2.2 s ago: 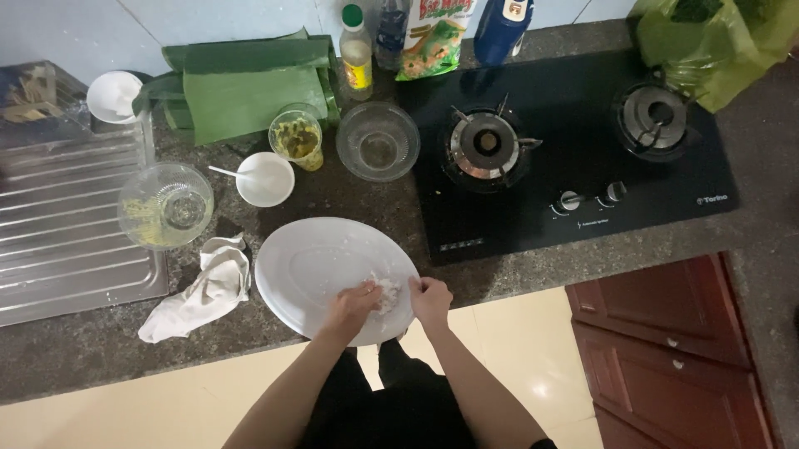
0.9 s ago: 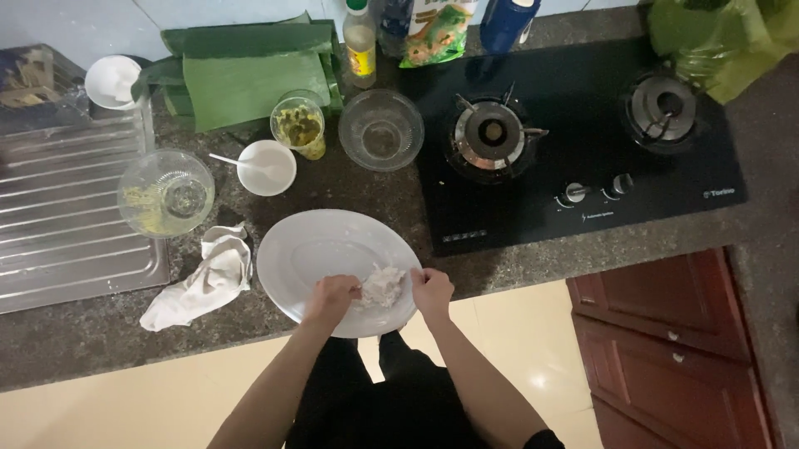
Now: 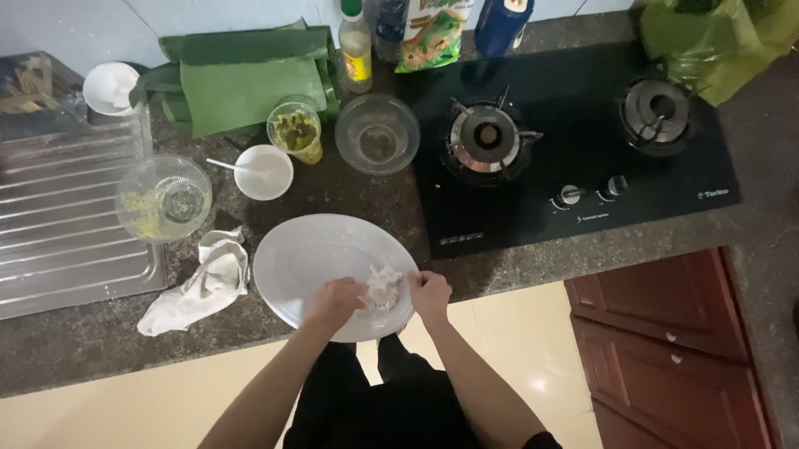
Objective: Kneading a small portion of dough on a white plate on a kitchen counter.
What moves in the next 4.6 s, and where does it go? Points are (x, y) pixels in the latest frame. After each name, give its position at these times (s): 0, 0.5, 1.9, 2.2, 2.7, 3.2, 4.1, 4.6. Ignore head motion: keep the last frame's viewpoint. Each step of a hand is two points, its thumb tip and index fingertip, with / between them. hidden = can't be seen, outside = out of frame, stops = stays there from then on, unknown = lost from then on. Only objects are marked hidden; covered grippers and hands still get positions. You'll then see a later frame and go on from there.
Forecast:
left hand: (367, 300)/(359, 294) (396, 295)/(393, 287) (389, 299)/(393, 296) (372, 303)/(375, 299) (381, 315)/(378, 299) (387, 301)/(390, 298) (373, 314)/(392, 299) (394, 297)/(392, 285)

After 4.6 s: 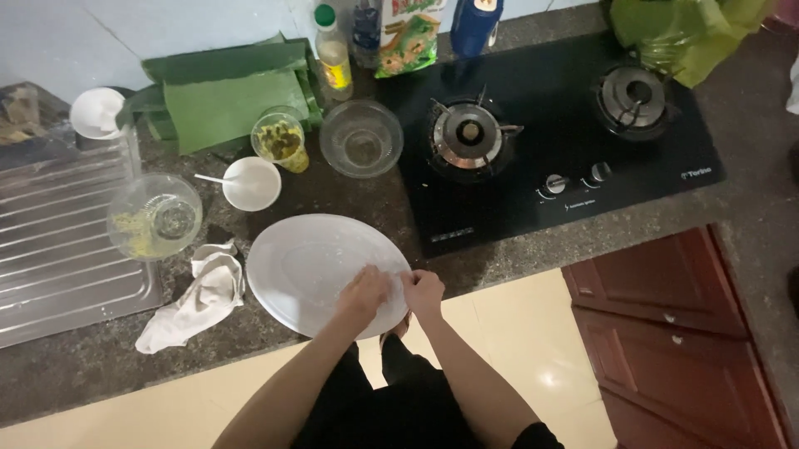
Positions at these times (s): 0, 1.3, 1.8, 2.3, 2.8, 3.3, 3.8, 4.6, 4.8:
white dough: (375, 288) (364, 288) (358, 290) (358, 285) (366, 285) (351, 286) (358, 283) stops
left hand: (389, 297)/(386, 284) (371, 314)/(378, 295) (385, 305)/(390, 304) (364, 313)/(370, 302) (370, 304)/(376, 293) (358, 304)/(362, 287) (346, 299)/(341, 279) (348, 294)/(354, 279) (364, 302)/(365, 277)

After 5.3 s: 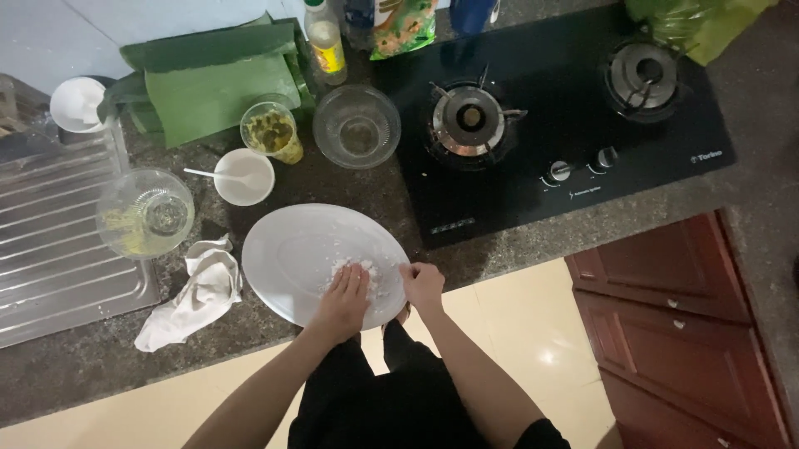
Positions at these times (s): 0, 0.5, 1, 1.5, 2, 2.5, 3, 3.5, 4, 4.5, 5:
left hand: (371, 303)/(366, 274) (373, 278)/(361, 256) (362, 282)/(364, 275) (370, 276)/(375, 272) (373, 276)/(368, 267) (374, 279)/(374, 275) (379, 279)/(375, 278) (373, 282)/(376, 275) (341, 304)/(325, 281) (340, 298)/(337, 295) (342, 296)/(348, 292)

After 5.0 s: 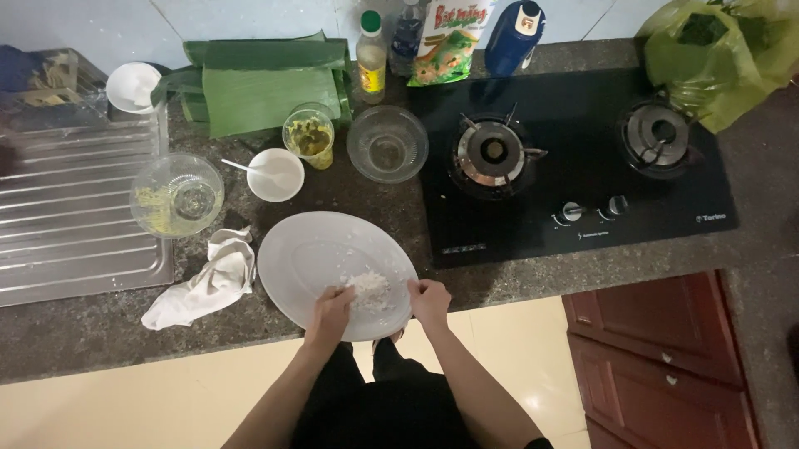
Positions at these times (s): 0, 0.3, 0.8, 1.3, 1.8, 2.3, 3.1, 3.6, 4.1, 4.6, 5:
left hand: (349, 301)/(355, 298) (351, 297)/(351, 299) (347, 298)/(349, 298) (379, 318)/(374, 285) (392, 316)/(387, 281) (392, 320)/(391, 288) (381, 292)/(383, 291) (368, 319)/(389, 294) (361, 305)/(380, 295) (374, 313)/(383, 291) (368, 299)/(374, 294)

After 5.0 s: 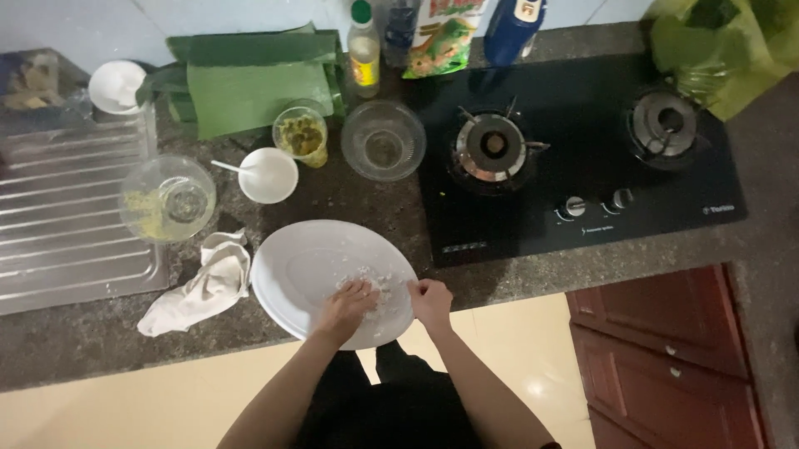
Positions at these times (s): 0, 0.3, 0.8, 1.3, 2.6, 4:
left hand: (366, 302)/(372, 297) (370, 308)/(357, 284) (369, 312)/(359, 290) (396, 316)/(395, 289) (378, 307)/(380, 305) (378, 317)/(377, 313)

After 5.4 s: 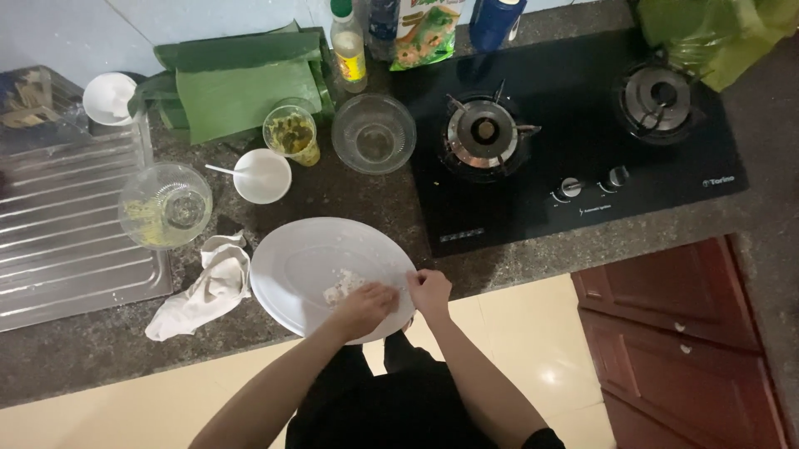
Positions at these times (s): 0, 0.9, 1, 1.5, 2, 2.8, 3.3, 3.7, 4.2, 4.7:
white dough: (347, 288) (362, 301) (347, 298) (347, 298) (347, 298) (348, 295) (354, 293) stops
left hand: (387, 312)/(395, 299) (370, 289)/(375, 292) (375, 269)/(380, 269) (389, 151)/(386, 136) (385, 129)/(387, 142) (353, 281)/(343, 271) (357, 297)/(360, 271) (353, 297)/(358, 270) (351, 294)/(355, 296) (340, 301)/(361, 282)

